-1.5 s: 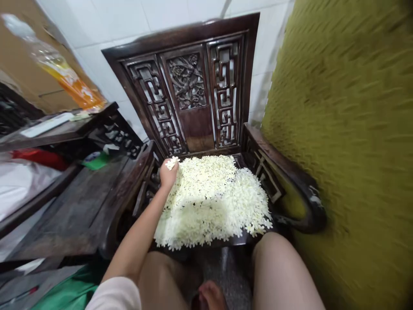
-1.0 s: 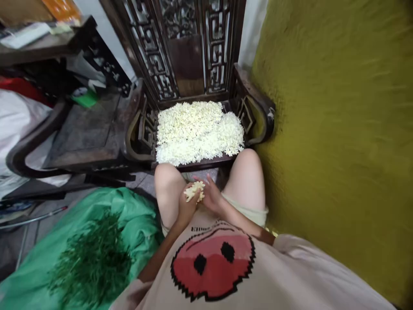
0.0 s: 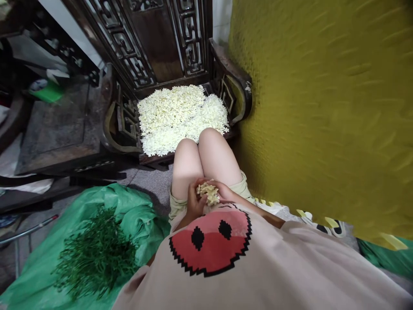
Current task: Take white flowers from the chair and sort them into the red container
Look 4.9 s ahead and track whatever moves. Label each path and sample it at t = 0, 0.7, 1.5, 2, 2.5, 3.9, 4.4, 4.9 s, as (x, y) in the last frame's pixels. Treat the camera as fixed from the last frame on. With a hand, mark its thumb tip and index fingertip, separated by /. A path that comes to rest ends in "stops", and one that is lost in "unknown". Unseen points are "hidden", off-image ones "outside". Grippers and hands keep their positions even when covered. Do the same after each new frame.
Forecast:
left hand: (207, 196)/(200, 181) (195, 188)/(198, 184) (193, 182)/(195, 179) (194, 182)/(197, 179) (209, 201)/(203, 184) (198, 178)/(205, 179) (198, 172)/(203, 172) (198, 178)/(201, 171)
right hand: (207, 184)/(199, 183) (199, 193)/(195, 187) (203, 177)/(201, 179) (206, 179)/(198, 179) (201, 185)/(199, 186) (203, 176)/(198, 185) (198, 174)/(194, 181) (201, 181)/(200, 180)

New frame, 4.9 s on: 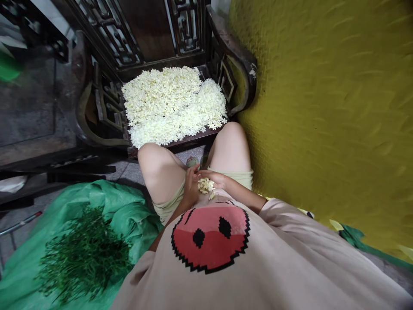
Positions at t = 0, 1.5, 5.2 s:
handful of small white flowers: (206, 185) (209, 187) (208, 176)
left hand: (194, 175)/(197, 166) (205, 193)/(202, 193) unknown
right hand: (197, 176)/(196, 176) (198, 181)/(197, 183) (214, 176)/(207, 170)

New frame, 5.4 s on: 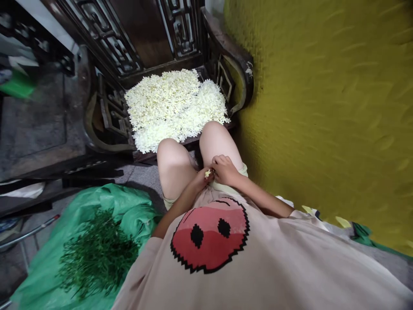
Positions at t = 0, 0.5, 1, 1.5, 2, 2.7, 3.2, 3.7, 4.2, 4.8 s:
handful of small white flowers: (208, 174) (220, 168) (191, 173) (199, 168) (196, 164) stops
left hand: (213, 168)/(208, 173) (222, 160)/(217, 167) (190, 165)/(191, 176) (191, 162)/(198, 168) (198, 166)/(194, 161) (196, 165)/(192, 160) (197, 165)/(192, 162) (196, 165)/(192, 164) (195, 165)/(192, 165) (193, 164)/(192, 162)
right hand: (215, 174)/(211, 170) (223, 170)/(223, 163) (217, 159)/(216, 162) (202, 164)/(200, 161) (195, 161)/(195, 162) stops

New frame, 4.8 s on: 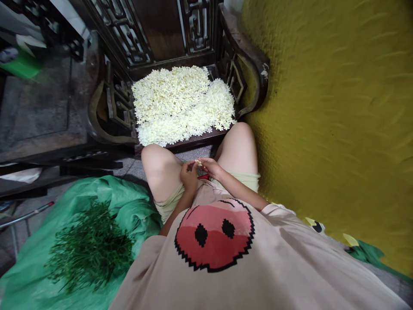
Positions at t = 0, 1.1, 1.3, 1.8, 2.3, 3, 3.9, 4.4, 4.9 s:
left hand: (196, 163)/(195, 161) (195, 163)/(195, 161) (195, 163)/(195, 161) (195, 163)/(194, 162) (194, 163)/(194, 161) (195, 163)/(195, 163) (193, 164)/(193, 164) (189, 158)/(188, 161) (194, 160)/(189, 158)

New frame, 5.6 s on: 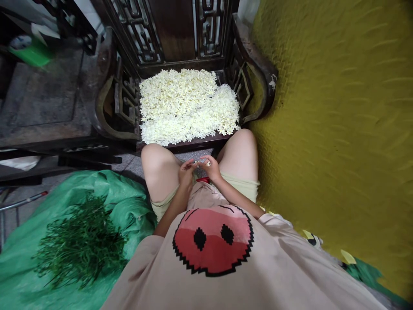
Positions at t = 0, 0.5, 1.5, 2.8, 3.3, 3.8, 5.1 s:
left hand: (198, 164)/(193, 160) (197, 163)/(194, 160) (197, 163)/(193, 159) (196, 162)/(195, 163) (196, 162)/(194, 164) (195, 162)/(193, 163) (161, 118)/(162, 118)

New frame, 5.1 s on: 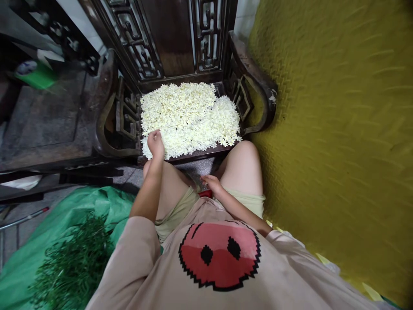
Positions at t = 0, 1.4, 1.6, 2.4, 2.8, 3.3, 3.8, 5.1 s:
left hand: (163, 134)/(163, 133) (200, 175)/(199, 175) (199, 174)/(199, 176) (201, 175)/(200, 176) stops

